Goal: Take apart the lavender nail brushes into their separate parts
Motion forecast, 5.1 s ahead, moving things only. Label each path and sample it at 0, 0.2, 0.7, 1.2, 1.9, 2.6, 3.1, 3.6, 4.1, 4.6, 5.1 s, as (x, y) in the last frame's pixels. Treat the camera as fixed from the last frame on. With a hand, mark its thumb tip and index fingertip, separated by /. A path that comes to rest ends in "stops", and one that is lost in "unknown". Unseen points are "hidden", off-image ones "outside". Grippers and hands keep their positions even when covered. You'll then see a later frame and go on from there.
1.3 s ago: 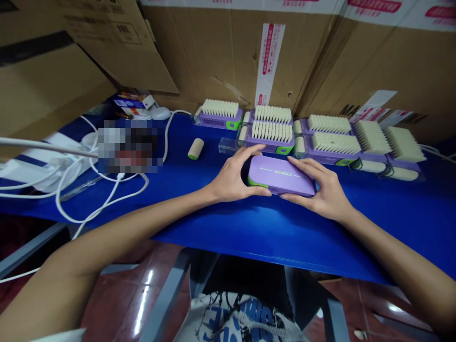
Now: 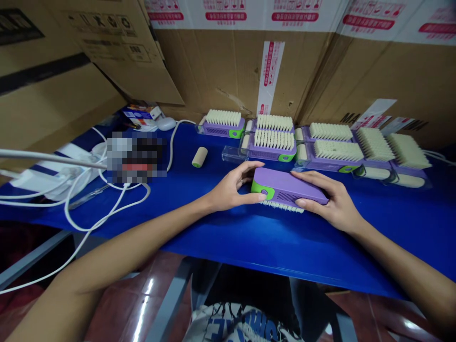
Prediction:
lavender nail brush: (288, 189) (290, 192) (293, 193) (288, 193) (285, 196) (279, 200) (284, 194) (281, 158) (285, 160) (272, 188) (269, 200)
left hand: (264, 202)/(267, 167) (264, 204)/(267, 167) (268, 203)/(256, 186) (260, 189)/(263, 166) (261, 195)/(265, 167) (253, 189)/(263, 169) (263, 191)/(281, 163) (294, 189)/(328, 172) (302, 183)/(331, 156) (263, 211)/(265, 180) (263, 218)/(267, 195)
right hand: (292, 201)/(289, 173) (296, 197)/(289, 175) (322, 179)/(288, 176) (293, 206)/(291, 181) (287, 217)/(289, 188) (282, 225)/(283, 195) (273, 202)/(277, 166) (272, 173)/(291, 150) (284, 163)/(301, 146) (286, 212)/(290, 184) (284, 225)/(283, 194)

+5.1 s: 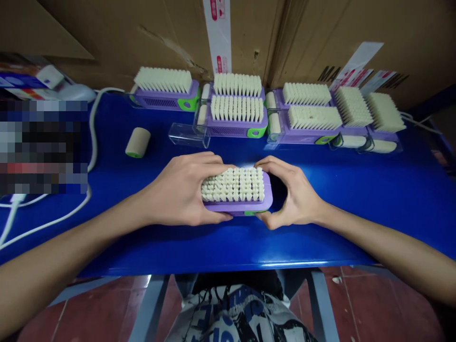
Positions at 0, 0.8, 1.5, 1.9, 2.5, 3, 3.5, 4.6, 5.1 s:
lavender nail brush: (237, 190) (233, 196) (239, 192) (241, 188) (244, 193) (243, 180) (241, 181) (202, 161) (191, 164)
green clip with spring: hidden hidden hidden hidden hidden hidden hidden (274, 149) (310, 124)
left hand: (231, 212)/(234, 185) (230, 208)/(238, 180) (235, 209)/(237, 175) (239, 212)/(239, 176) (240, 221)/(235, 188) (242, 205)/(237, 151) (244, 200)/(232, 156) (190, 181)/(196, 136) (175, 179)/(188, 145)
right hand: (256, 217)/(253, 181) (254, 220)/(252, 183) (241, 238)/(241, 155) (238, 220)/(240, 160) (254, 226)/(249, 170) (253, 205)/(257, 153) (265, 188)/(254, 160) (280, 173)/(276, 137) (298, 156)/(320, 114)

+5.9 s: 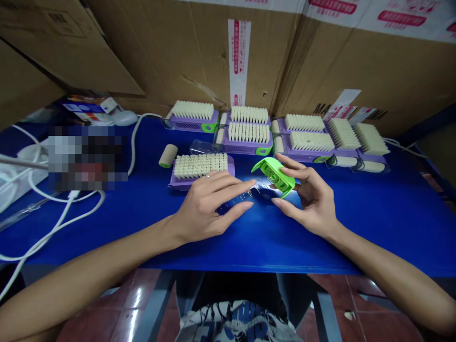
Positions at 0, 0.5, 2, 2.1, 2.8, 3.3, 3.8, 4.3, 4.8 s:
green clip with spring: (274, 176) (268, 191) (257, 197) (256, 197) (256, 193) (231, 176) (238, 182) (155, 120) (157, 136)
left hand: (249, 203)/(256, 187) (249, 203)/(267, 179) (250, 205)/(256, 199) (250, 205)/(255, 202) (248, 203)/(243, 198) (244, 189)/(231, 155) (248, 196)/(242, 177) (185, 134)/(165, 105) (177, 141)/(170, 134)
right hand: (271, 203)/(278, 176) (273, 187)/(269, 179) (261, 199)/(249, 183) (260, 198)/(250, 184) (260, 197)/(255, 172) (278, 187)/(277, 177) (281, 202)/(280, 188) (277, 192)/(269, 187) (223, 182)/(200, 166)

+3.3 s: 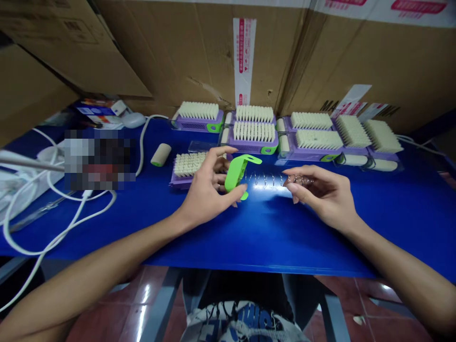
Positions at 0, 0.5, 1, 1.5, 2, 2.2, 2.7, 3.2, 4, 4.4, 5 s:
lavender nail brush: (191, 168) (191, 168) (191, 168) (194, 173) (229, 182) (226, 181) (221, 173) (226, 171) (206, 168) (238, 169) (187, 155)
lavender nail brush: (199, 116) (199, 116) (199, 116) (199, 116) (199, 116) (199, 116) (199, 116) (205, 116) (281, 186) (298, 191) (280, 186)
green clip with spring: (238, 175) (245, 180) (164, 120) (164, 136) (173, 146) stops
left hand: (250, 188)/(237, 154) (254, 195)/(248, 175) (192, 134)/(172, 106) (183, 141)/(176, 134) (166, 132)/(166, 126) (165, 135)/(166, 137) (183, 118)/(181, 104) (215, 133)/(206, 107) (299, 203)/(286, 163) (236, 184)/(243, 154) (204, 161)/(186, 138)
right hand: (285, 186)/(284, 175) (288, 201)/(287, 186) (283, 191)/(276, 185) (228, 181)/(205, 165) (254, 189)/(234, 172) (252, 185)/(235, 169) (245, 181)/(244, 154) (247, 181)/(252, 148) (305, 175)/(297, 129) (309, 179)/(301, 150) (294, 208)/(275, 164)

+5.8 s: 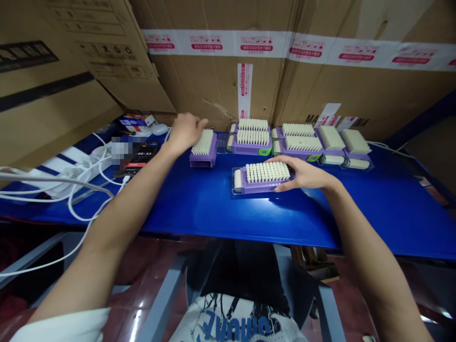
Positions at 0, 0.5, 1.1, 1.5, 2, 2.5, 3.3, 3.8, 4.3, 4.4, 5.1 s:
lavender nail brush: (204, 147) (204, 147) (206, 148) (212, 133) stops
lavender nail brush: (266, 177) (282, 176) (304, 168) (297, 168) (299, 168) (299, 168) (298, 164) (287, 140) (269, 171) (280, 167) (287, 154)
green clip with spring: (189, 132) (188, 122) (228, 176) stops
small white roller with green ends: (171, 153) (171, 153) hidden hidden hidden hidden (220, 157) (219, 157) stops
clear plastic cap: hidden hidden hidden hidden hidden hidden hidden (243, 146) (241, 168) (231, 152) (245, 153)
small white roller with green ends: hidden hidden hidden hidden hidden hidden hidden hidden (250, 167) (261, 162) (269, 146)
left hand: (206, 119)/(201, 126) (200, 105)/(197, 101) (223, 151)/(222, 126) (220, 147)/(222, 137) (206, 153)/(202, 128) (195, 140)/(192, 128) (227, 155)/(231, 152) (260, 172)/(263, 128) (248, 177)/(256, 150) (240, 171)/(245, 141) (236, 165)/(259, 152)
right hand: (273, 192)/(265, 163) (291, 188)/(280, 165) (315, 179)/(304, 159) (309, 180)/(299, 159) (308, 180)/(299, 159) (309, 178)/(300, 158) (305, 178)/(300, 149) (292, 149)/(309, 114) (265, 184)/(262, 150) (272, 180)/(269, 149) (275, 166)/(279, 132)

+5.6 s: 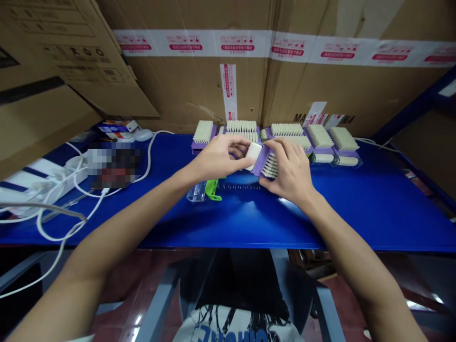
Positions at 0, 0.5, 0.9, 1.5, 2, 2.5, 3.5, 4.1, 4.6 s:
lavender nail brush: (269, 162) (264, 162) (264, 167) (265, 172) (264, 169) (274, 162) (274, 162) (278, 148) (251, 161)
small white roller with green ends: (200, 163) (200, 163) (200, 163) (200, 163) (200, 163) (200, 163) (204, 165) (198, 165) (188, 165)
small white roller with green ends: (252, 156) (241, 162) (243, 167) (246, 170) (239, 160) (206, 151) (209, 159) (202, 158) (191, 158)
left hand: (255, 163)/(257, 151) (245, 168)/(249, 160) (243, 171)/(250, 163) (246, 172)/(251, 167) (246, 166)/(246, 157) (204, 153)/(211, 147) (203, 169)/(211, 158) (229, 156)/(228, 132) (245, 186)/(253, 151)
right hand: (263, 175)/(259, 144) (255, 171)/(248, 153) (252, 168)/(246, 161) (258, 169)/(256, 170) (258, 178)/(249, 151) (267, 171)/(261, 150) (273, 172)/(261, 148) (273, 162)/(274, 121) (257, 186)/(260, 132)

